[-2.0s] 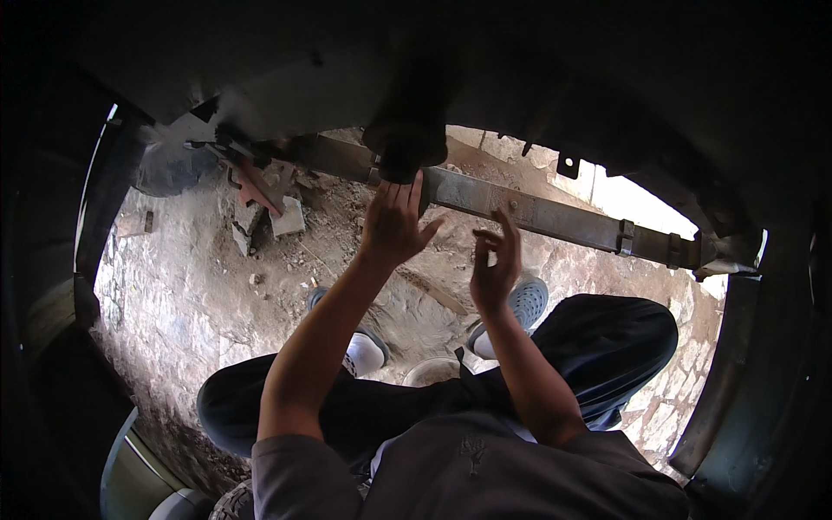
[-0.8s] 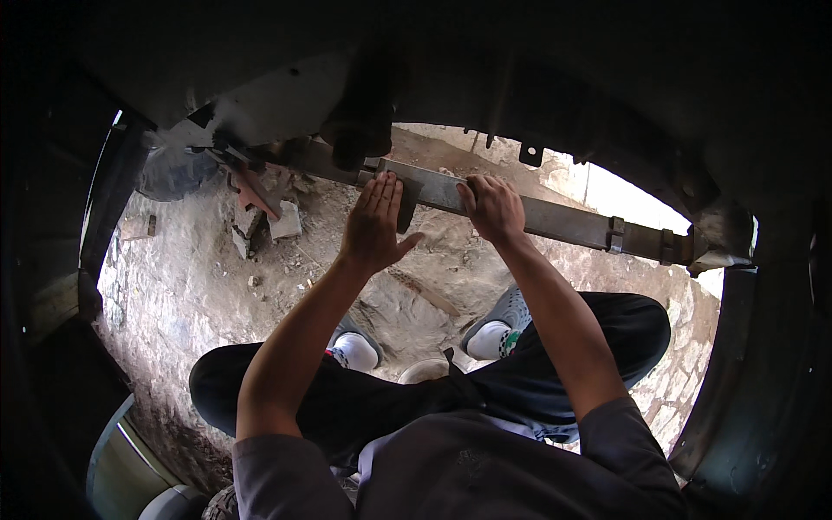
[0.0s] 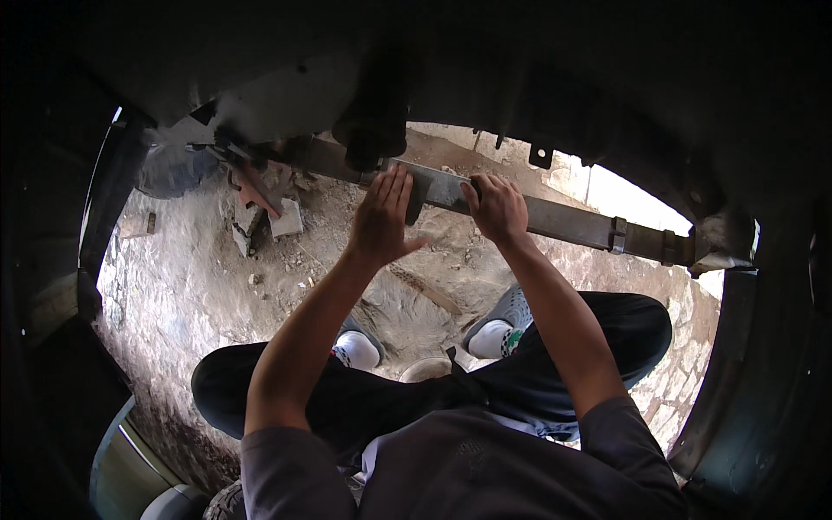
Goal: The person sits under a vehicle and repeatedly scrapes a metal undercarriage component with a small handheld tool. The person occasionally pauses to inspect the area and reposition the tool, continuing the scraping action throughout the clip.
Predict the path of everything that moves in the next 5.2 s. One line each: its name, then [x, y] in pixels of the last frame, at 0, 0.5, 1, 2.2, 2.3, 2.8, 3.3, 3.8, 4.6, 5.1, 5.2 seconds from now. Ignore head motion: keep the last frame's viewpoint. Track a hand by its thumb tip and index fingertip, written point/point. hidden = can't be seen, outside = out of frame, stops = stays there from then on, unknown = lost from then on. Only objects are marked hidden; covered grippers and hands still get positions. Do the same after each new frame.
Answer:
dark piece of sandpaper: [413, 196] [410, 207] [415, 200] [409, 194] [405, 204] [418, 200] [417, 181] [409, 173] [405, 167] [400, 184] [402, 172]
left hand: [425, 234]/[406, 171] [408, 239]/[404, 179] [407, 227]/[407, 173] [391, 215]/[401, 170] [386, 218]/[399, 175] [397, 221]/[412, 174] [399, 200]/[410, 160] [391, 193]/[399, 154] [385, 195]/[403, 145] [396, 221]/[397, 164] [408, 214]/[398, 153]

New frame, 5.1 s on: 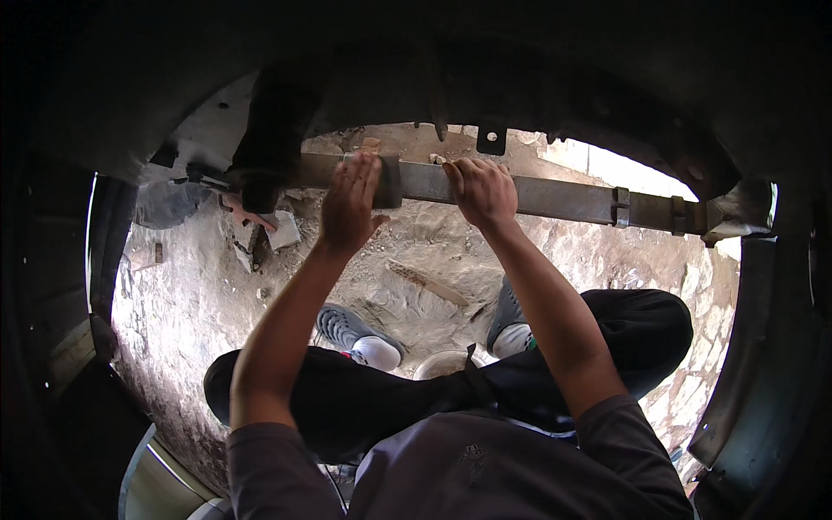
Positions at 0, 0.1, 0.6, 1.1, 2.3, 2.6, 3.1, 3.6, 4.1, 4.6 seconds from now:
dark piece of sandpaper: [385, 182] [385, 169] [402, 174] [410, 189] [391, 168] [379, 194] [380, 176] [375, 218] [382, 262] [400, 257]
left hand: [387, 220]/[377, 163] [398, 211]/[377, 151] [409, 215]/[391, 157] [419, 230]/[397, 167] [403, 201]/[378, 144] [389, 230]/[370, 167] [392, 214]/[369, 154] [356, 234]/[370, 198] [375, 279]/[373, 246] [382, 266]/[364, 242]
right hand: [446, 166]/[455, 169] [445, 165]/[454, 170] [452, 166]/[460, 168] [454, 163]/[462, 168] [450, 164]/[460, 169] [451, 164]/[460, 170] [448, 167]/[459, 174] [445, 164]/[458, 172] [385, 233]/[390, 205] [405, 254]/[408, 229]

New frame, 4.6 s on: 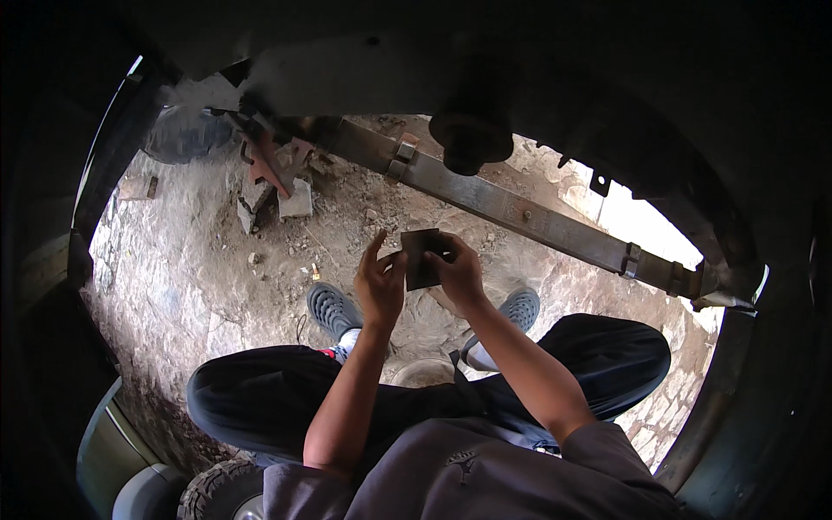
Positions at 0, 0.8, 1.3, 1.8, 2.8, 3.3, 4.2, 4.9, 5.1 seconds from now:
dark piece of sandpaper: [420, 257] [419, 253] [475, 201] [465, 200] [449, 183] [452, 182] [442, 187] [460, 191] [459, 187]
left hand: [402, 261]/[389, 234] [397, 251]/[405, 240] [390, 227]/[396, 221] [390, 160]/[392, 176] stops
right hand: [424, 256]/[431, 232] [410, 260]/[420, 222] [456, 214]/[455, 193] [467, 216]/[447, 196] [456, 198]/[432, 187] [459, 198]/[440, 187] [452, 200]/[433, 193] [465, 202]/[443, 196] [464, 199]/[441, 196]

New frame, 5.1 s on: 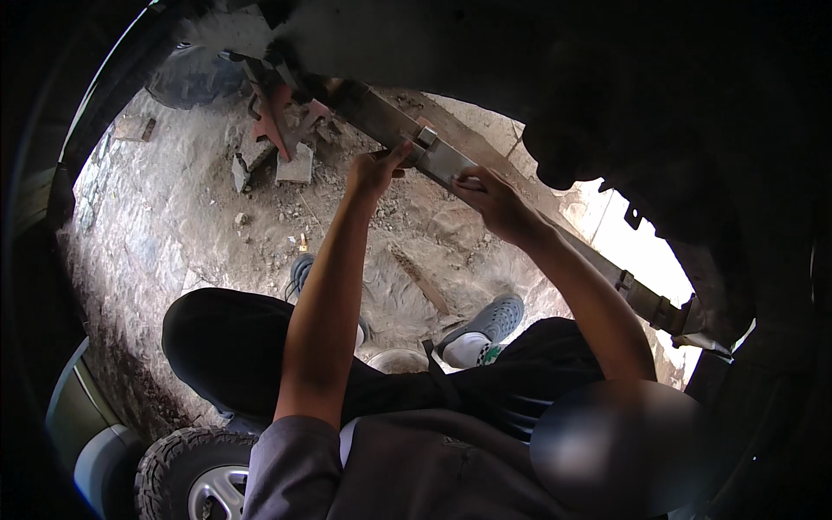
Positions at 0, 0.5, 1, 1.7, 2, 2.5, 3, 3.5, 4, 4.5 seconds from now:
dark piece of sandpaper: [471, 183] [476, 185] [485, 191] [453, 168] [481, 191] [476, 183] [468, 175] [458, 170] [454, 166] [455, 162]
right hand: [472, 196]/[451, 188] [475, 199]/[455, 189] [479, 205]/[465, 195] [453, 186]/[437, 176] [479, 207]/[463, 195] [482, 199]/[459, 184] [470, 188]/[451, 174] [459, 186]/[442, 169] [454, 183]/[440, 169] [462, 177]/[441, 160]

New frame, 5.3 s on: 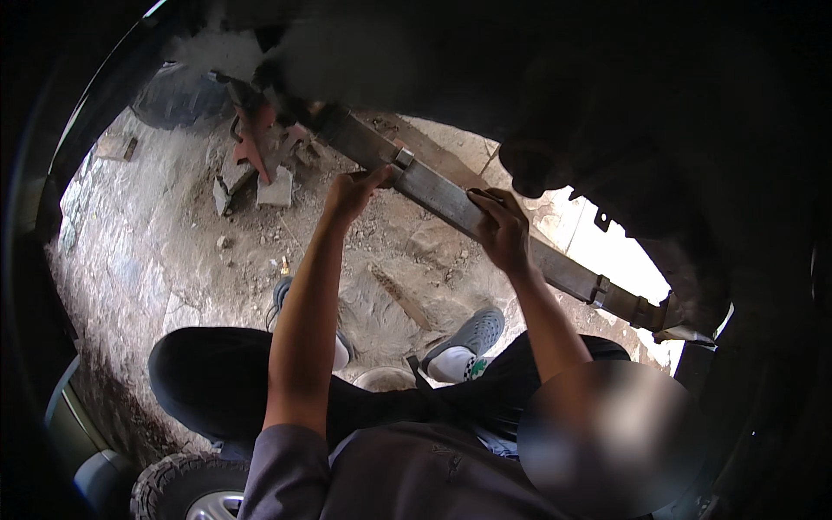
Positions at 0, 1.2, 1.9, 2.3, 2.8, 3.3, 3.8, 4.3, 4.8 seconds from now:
dark piece of sandpaper: [487, 199] [469, 241] [460, 187] [452, 180] [455, 179] [465, 177] [449, 175] [448, 169] [440, 170]
right hand: [479, 217]/[472, 196] [455, 228]/[453, 229] [438, 194]/[452, 187] [431, 183]/[447, 177] [432, 183]/[448, 178] [443, 186]/[459, 182] [430, 179]/[447, 177] [430, 176]/[447, 171] [418, 174]/[435, 170]

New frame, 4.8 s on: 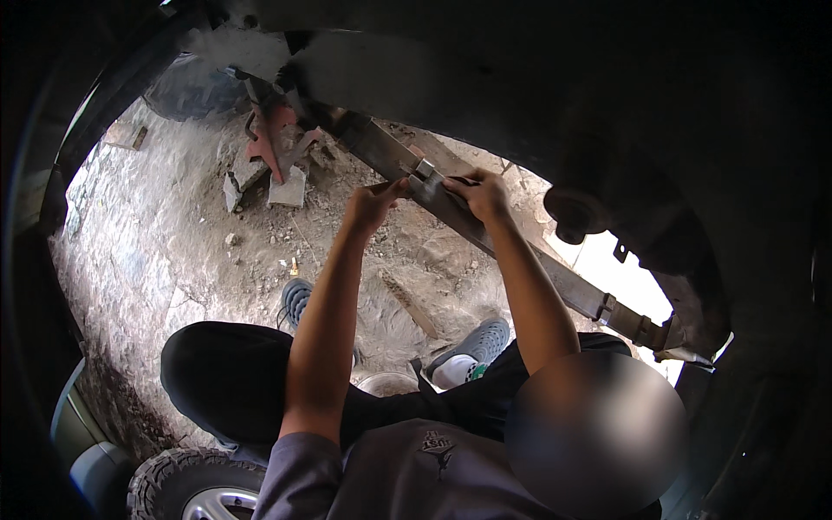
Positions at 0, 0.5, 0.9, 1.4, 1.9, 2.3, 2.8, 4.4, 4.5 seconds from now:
dark piece of sandpaper: [462, 181] [471, 186] [463, 183] [461, 184] [455, 182] [457, 194] [488, 243] [468, 213] [472, 213]
left hand: [408, 180]/[400, 184] [413, 177]/[411, 186] [411, 177]/[408, 186] [413, 178]/[409, 187] [415, 178]/[411, 185] [410, 181]/[406, 187] [413, 179]/[406, 185] [413, 183]/[400, 204] [413, 182]/[401, 203]
right hand: [440, 184]/[457, 180] [448, 184]/[463, 186] [443, 175]/[460, 174] [439, 182]/[457, 181] [441, 176]/[457, 180] [432, 190]/[452, 193] [485, 230]/[492, 228] [453, 214]/[440, 201] [462, 218]/[451, 205]

